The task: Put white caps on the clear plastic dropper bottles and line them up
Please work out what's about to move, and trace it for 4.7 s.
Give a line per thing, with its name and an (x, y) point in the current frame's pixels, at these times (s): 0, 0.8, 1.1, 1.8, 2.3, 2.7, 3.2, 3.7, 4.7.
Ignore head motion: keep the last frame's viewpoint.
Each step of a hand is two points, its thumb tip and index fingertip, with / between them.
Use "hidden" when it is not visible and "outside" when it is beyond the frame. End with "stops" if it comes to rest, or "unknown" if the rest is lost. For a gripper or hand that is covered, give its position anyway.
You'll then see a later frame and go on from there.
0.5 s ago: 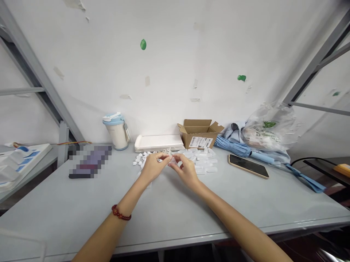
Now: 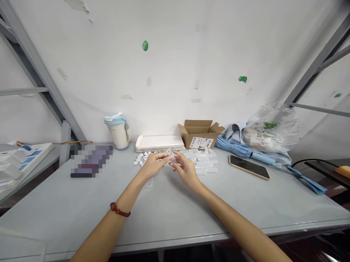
clear plastic dropper bottle: (172, 158) (171, 162) (170, 164) (158, 176) (156, 178) stops
left hand: (172, 157)/(174, 162) (166, 159)/(168, 159) (167, 164)/(169, 158) (157, 181)/(161, 170) (156, 185)/(159, 170) (155, 187)/(159, 172) (154, 187)/(160, 172) (155, 162)/(162, 160) (156, 160)/(167, 152)
right hand: (171, 163)/(171, 153) (170, 164)/(171, 161) (169, 164)/(172, 162) (164, 176)/(160, 176) (161, 186)/(159, 178) (160, 186)/(158, 181) (160, 187)/(158, 182) (160, 185)/(159, 182) (177, 162)/(177, 161)

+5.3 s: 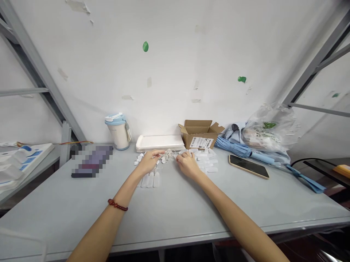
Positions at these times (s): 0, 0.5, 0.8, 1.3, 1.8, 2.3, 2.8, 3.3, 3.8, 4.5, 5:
clear plastic dropper bottle: (178, 155) (176, 156) (176, 155) (175, 155) (174, 155) (172, 155) (171, 160) (171, 161) (172, 160) (174, 162) (174, 165)
left hand: (158, 158)/(166, 153) (158, 156)/(165, 152) (156, 154)/(164, 151) (159, 155)/(166, 153) (161, 156)/(166, 152) (164, 157)/(167, 156) (168, 158)/(166, 157) (169, 159)/(167, 164) (167, 152)/(169, 161) (174, 168)/(175, 160) (176, 172)/(176, 158)
right hand: (180, 160)/(177, 161) (180, 158)/(178, 157) (178, 158)/(177, 155) (177, 158)/(175, 153) (178, 158)/(175, 154) (175, 160)/(173, 156) (172, 164)/(169, 159) (171, 165)/(168, 159) (171, 161)/(170, 160) (172, 159)/(173, 159) (172, 159)/(173, 161)

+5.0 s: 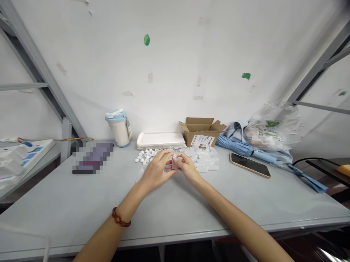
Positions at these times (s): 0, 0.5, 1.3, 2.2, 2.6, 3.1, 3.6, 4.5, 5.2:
clear plastic dropper bottle: (174, 162) (173, 160) (164, 166) (161, 175) (161, 176) (162, 174) (164, 177) stops
left hand: (176, 169)/(177, 155) (173, 164)/(175, 156) (166, 172)/(169, 162) (161, 184)/(165, 171) (160, 183)/(165, 172) (166, 179)/(165, 168) (164, 156)/(167, 154) (162, 153)/(165, 145) (165, 158)/(169, 151)
right hand: (172, 157)/(174, 158) (171, 159)/(171, 156) (167, 168)/(164, 168) (166, 176)/(165, 177) (165, 177)/(165, 177) (166, 177)/(165, 177) (181, 156)/(179, 154) (187, 158)/(183, 152) (182, 157)/(177, 152)

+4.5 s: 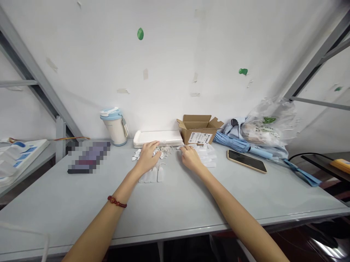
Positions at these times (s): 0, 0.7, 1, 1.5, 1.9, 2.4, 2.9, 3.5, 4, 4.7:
clear plastic dropper bottle: (180, 149) (174, 151) (172, 151) (171, 151) (170, 154) (168, 156) (167, 156) (168, 157) (169, 156) (169, 165)
left hand: (159, 151)/(162, 143) (162, 156)/(166, 149) (162, 156)/(167, 149) (161, 157)/(167, 150) (162, 156)/(166, 155) (165, 154)/(164, 153) (166, 154)/(168, 156) (165, 155)/(167, 158) (171, 162)/(172, 152) (169, 169)/(173, 159)
right hand: (185, 155)/(180, 150) (180, 155)/(174, 150) (177, 154)/(173, 148) (178, 154)/(173, 148) (174, 157)/(168, 148) (171, 160)/(165, 152) (169, 160)/(165, 152) (168, 161)/(166, 153) (171, 156)/(169, 152) (167, 160)/(166, 161)

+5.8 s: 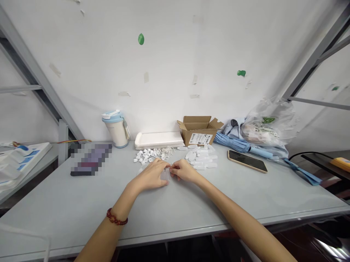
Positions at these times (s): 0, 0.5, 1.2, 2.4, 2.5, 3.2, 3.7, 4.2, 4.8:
clear plastic dropper bottle: (182, 148) (182, 148) (182, 149) (178, 151) (176, 150) (173, 152) (172, 152) (174, 155) (172, 156)
left hand: (167, 181)/(171, 171) (167, 183)/(172, 171) (167, 157)/(170, 163) (158, 159)/(165, 146) (158, 159)/(164, 145) (162, 158)/(165, 143) (167, 162)/(171, 148) (171, 166)/(175, 150) (169, 160)/(172, 153)
right hand: (172, 171)/(172, 176) (172, 171)/(172, 177) (187, 152)/(183, 149) (180, 153)/(180, 151) (179, 154)/(179, 150) (175, 155)/(172, 151) (175, 155)/(172, 152) (172, 159)/(171, 152) (172, 159)/(172, 152)

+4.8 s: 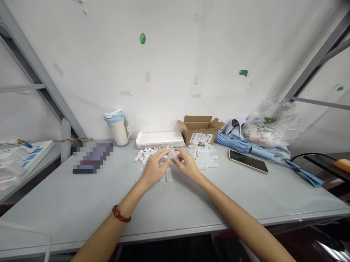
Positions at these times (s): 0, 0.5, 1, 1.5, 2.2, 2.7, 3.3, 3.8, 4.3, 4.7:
clear plastic dropper bottle: (172, 155) (170, 159) (169, 159) (169, 157) (173, 160) (173, 165) (173, 172) stops
left hand: (169, 159)/(172, 152) (170, 155)/(171, 156) (170, 156)/(172, 155) (169, 156)/(170, 152) (173, 168)/(177, 154) (175, 172)/(177, 160) (175, 182)/(176, 168) (174, 181)/(176, 168) stops
right hand: (172, 158)/(172, 151) (169, 162)/(168, 155) (169, 163)/(166, 153) (169, 162)/(167, 153) (171, 157)/(175, 156) (173, 160)/(174, 164) (179, 167)/(173, 167) (177, 168)/(172, 166) stops

